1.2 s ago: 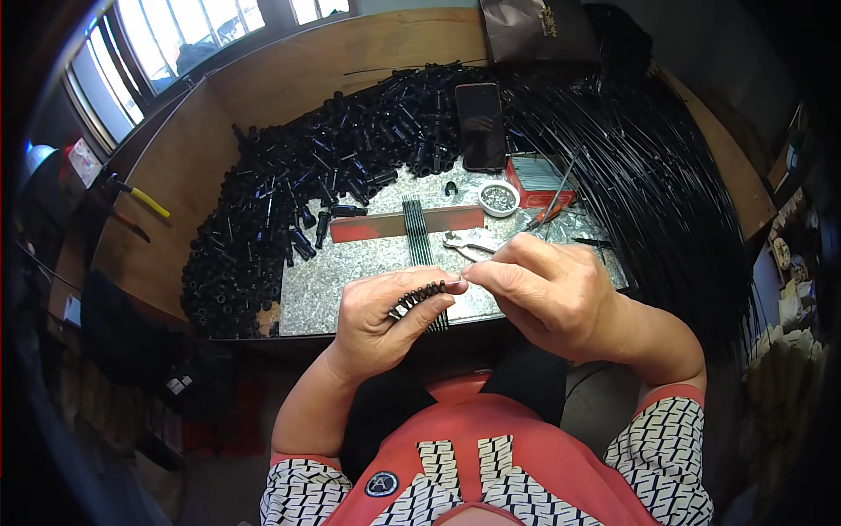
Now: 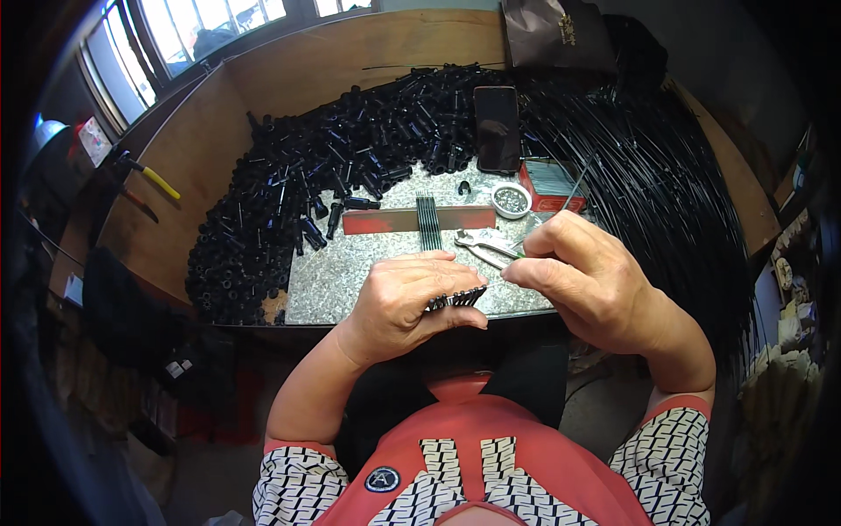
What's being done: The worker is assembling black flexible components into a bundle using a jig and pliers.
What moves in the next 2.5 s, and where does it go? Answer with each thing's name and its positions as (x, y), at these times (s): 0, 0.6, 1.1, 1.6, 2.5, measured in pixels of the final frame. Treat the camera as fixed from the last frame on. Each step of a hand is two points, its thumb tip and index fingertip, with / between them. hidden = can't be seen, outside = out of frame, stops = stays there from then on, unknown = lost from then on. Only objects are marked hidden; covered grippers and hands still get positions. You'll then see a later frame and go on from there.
bundle of black flexible ribs: (455, 300) (462, 302) (466, 305) (450, 315) (428, 267)
thin silver wire: hidden hidden (494, 294) (429, 312) (459, 339)
left hand: (483, 323)/(479, 284) (483, 328)/(483, 286) (486, 337)/(488, 289) (483, 343)/(486, 292) (439, 229)/(437, 231)
right hand: (533, 277)/(518, 267) (531, 290)/(523, 276) (524, 297)/(510, 281) (472, 323)/(459, 294) (533, 28)/outside

